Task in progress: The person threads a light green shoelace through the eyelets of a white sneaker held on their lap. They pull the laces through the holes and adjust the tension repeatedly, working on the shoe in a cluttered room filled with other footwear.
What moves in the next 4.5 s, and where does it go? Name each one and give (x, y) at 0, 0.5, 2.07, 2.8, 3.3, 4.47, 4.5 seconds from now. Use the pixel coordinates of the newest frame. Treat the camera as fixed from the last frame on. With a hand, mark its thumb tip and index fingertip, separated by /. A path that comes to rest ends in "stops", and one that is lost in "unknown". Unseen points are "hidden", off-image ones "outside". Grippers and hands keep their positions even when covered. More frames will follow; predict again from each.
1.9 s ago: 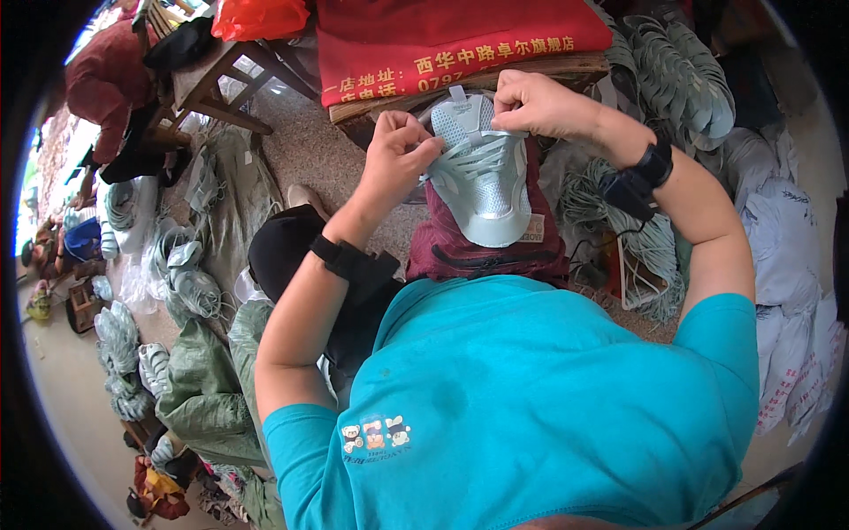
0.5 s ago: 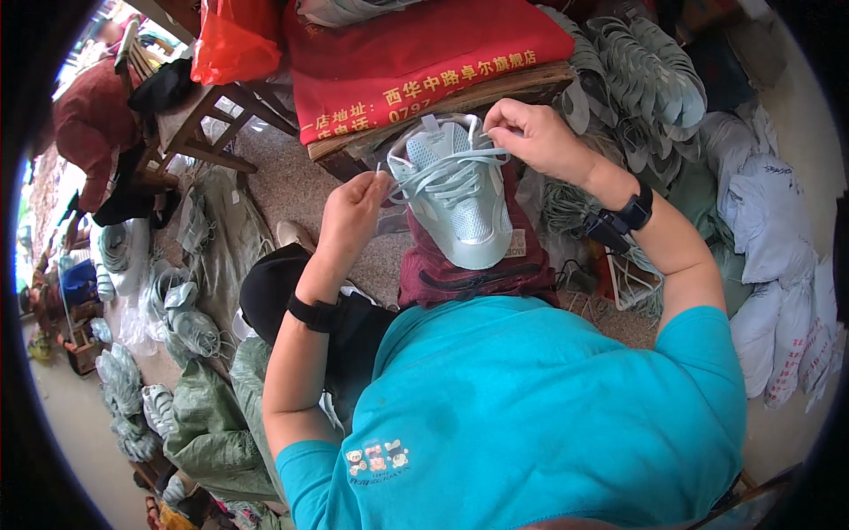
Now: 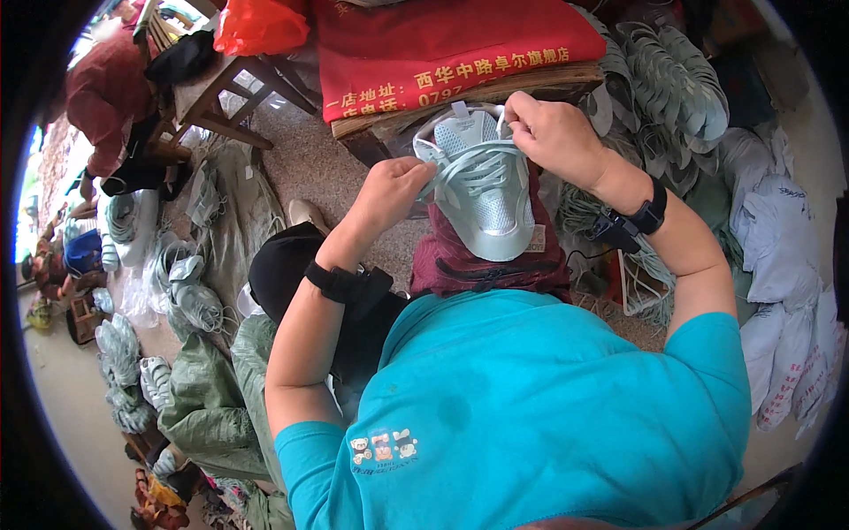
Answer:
pale mesh sneaker upper: hidden (402, 210) (415, 211) (320, 199) (390, 219) (479, 177) (478, 175)
left hand: (430, 166)/(427, 185) (423, 160)/(421, 147) (400, 208)/(394, 196) (386, 264)/(384, 256) (454, 324)/(476, 304) (432, 119)/(406, 104) (438, 120)/(407, 102)
right hand: (518, 124)/(515, 113) (518, 129)/(506, 117) (486, 96)/(477, 97) (370, 129)/(380, 153) (393, 191)/(380, 191) (529, 167)/(514, 174) (529, 164)/(520, 168)

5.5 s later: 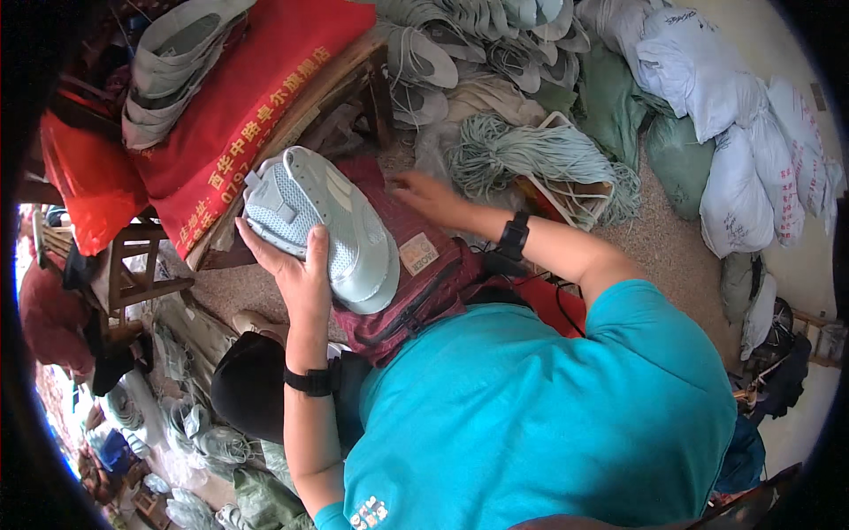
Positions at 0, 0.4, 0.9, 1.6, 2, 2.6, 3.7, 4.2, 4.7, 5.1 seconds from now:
pale mesh sneaker upper: (325, 228) (324, 228) (317, 225) (317, 225) (317, 225) (324, 229) (322, 232) (319, 236) (312, 242) (312, 242)
light green shoelace: hidden hidden (476, 177) (376, 240) (411, 242) (329, 221) (326, 218) (322, 231) (294, 242) (317, 229)
left hand: (318, 228)/(238, 221) (316, 230)/(236, 225) (338, 235)/(280, 186) (390, 282)/(402, 279) (392, 289)/(395, 283) (335, 244)/(312, 231) (338, 241)/(311, 231) (332, 244)/(312, 237) (222, 306)/(216, 302) (207, 471)/(202, 465)
right hand: (401, 196)/(392, 173) (493, 149)/(497, 140) (414, 151)/(413, 152) (378, 89)/(327, 84) (345, 132)/(329, 140) (337, 212)/(334, 202) (328, 222)/(325, 212) (318, 224)/(318, 214) (338, 217)/(328, 207) (401, 161)/(405, 156)

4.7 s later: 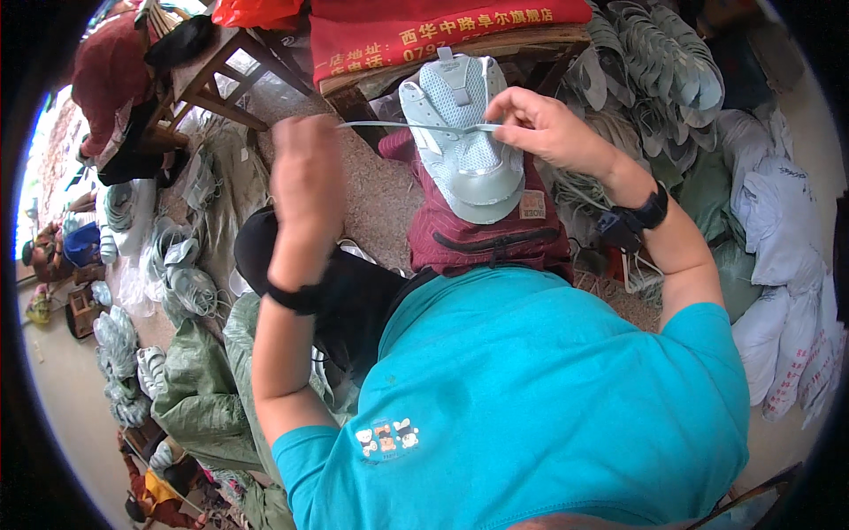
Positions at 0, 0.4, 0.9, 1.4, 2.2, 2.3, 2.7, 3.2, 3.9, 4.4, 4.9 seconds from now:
light green shoelace: (444, 129) (443, 141) (486, 126) (484, 131) (482, 131) (482, 131) (477, 130) (478, 130) (475, 133) (480, 132) (490, 121)
left hand: (328, 140)/(325, 132) (165, 300)/(164, 291) (376, 129)/(385, 115) (439, 152)/(446, 141) (443, 152)/(441, 156) (443, 152)/(442, 157) (443, 145)/(448, 156) (446, 139)/(443, 149) (449, 152)/(442, 133) (455, 127)/(446, 133) (475, 109)/(472, 100)
right hand: (497, 134)/(490, 123) (553, 133)/(556, 132) (638, 126)/(632, 117) (602, 143)/(596, 145) (517, 126)/(515, 134) (518, 120)/(512, 129) (509, 122)/(504, 131) (506, 125)/(509, 134) (497, 131)/(482, 100) (511, 132)/(490, 107) (508, 142)/(494, 112)

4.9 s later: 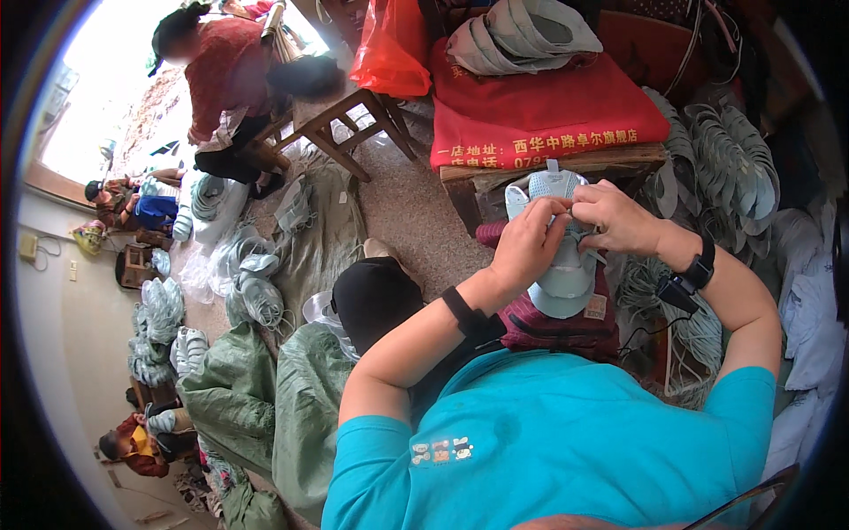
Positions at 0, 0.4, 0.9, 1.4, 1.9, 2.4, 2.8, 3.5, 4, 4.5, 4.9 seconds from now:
light green shoelace: (574, 232) (574, 238) (583, 242) (584, 240) (573, 233) (577, 231) (547, 220) (532, 246) (606, 300) (537, 201) (549, 152)
left hand: (565, 221)/(563, 212) (557, 215)/(553, 209) (563, 215)/(560, 208) (563, 217)/(565, 207) (561, 212)/(557, 204) (558, 215)/(555, 209) (540, 204)/(540, 201) (520, 203)/(524, 188) (585, 346)/(596, 355) (482, 140)/(526, 176) (531, 162)/(556, 201)
right hand: (586, 250)/(579, 224) (586, 238)/(591, 226) (586, 230)/(593, 224) (576, 220)/(592, 221) (569, 215)/(582, 215) (578, 175)/(578, 178) (554, 205)/(549, 198) (546, 181)/(543, 177) outside (564, 239)/(562, 234) (536, 258)/(542, 249)

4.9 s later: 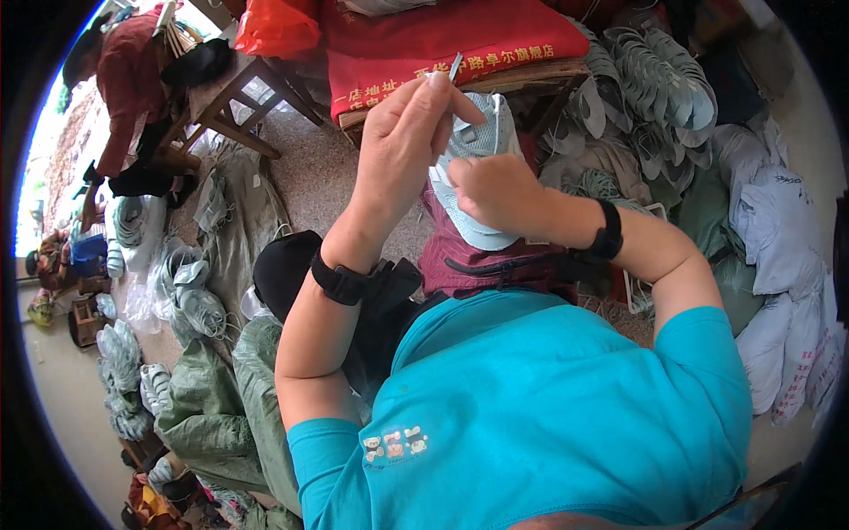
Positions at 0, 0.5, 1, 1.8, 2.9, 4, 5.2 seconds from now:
light green shoelace: (454, 70) (433, 62) (404, 84) (466, 156) (477, 161) (477, 157) (467, 156)
left hand: (429, 73)/(467, 114) (384, 53)/(446, 109) (227, 145)/(228, 143) (292, 161)/(299, 150) (442, 159)/(440, 175) (445, 163)/(436, 158) (441, 193)/(435, 184)
right hand: (461, 190)/(466, 180) (452, 183)/(456, 146) (521, 53)/(499, 49) (589, 122)/(582, 120) (513, 146)/(513, 165) (510, 154)/(515, 136) (415, 71)/(414, 99)

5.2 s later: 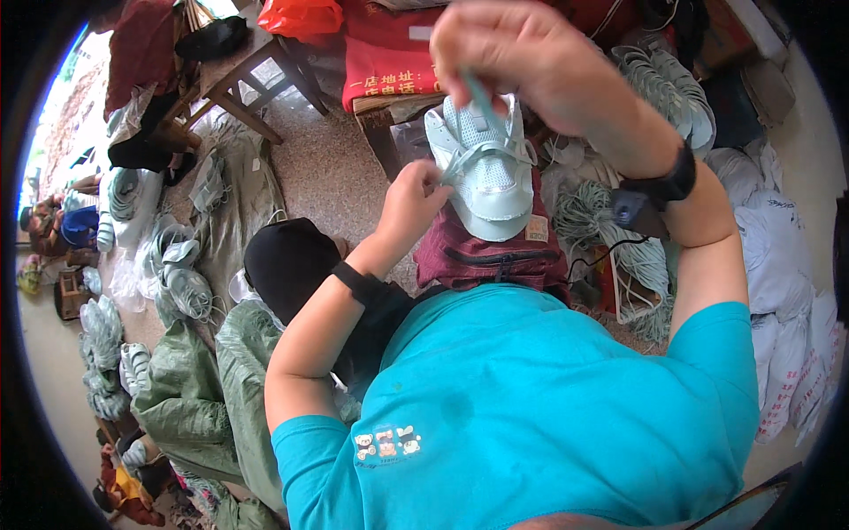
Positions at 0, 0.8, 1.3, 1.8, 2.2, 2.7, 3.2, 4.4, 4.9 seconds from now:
light green shoelace: (478, 147) (488, 147) (494, 77) (457, 134) (458, 136) (480, 136) (477, 146) stops
left hand: (443, 186)/(438, 177) (448, 139)/(440, 131) (460, 74)/(472, 84) (313, 87)/(337, 96) (230, 102)/(244, 105) (172, 142)/(181, 139) (420, 131)/(433, 134) (443, 152)/(444, 169) (450, 146)/(435, 147)

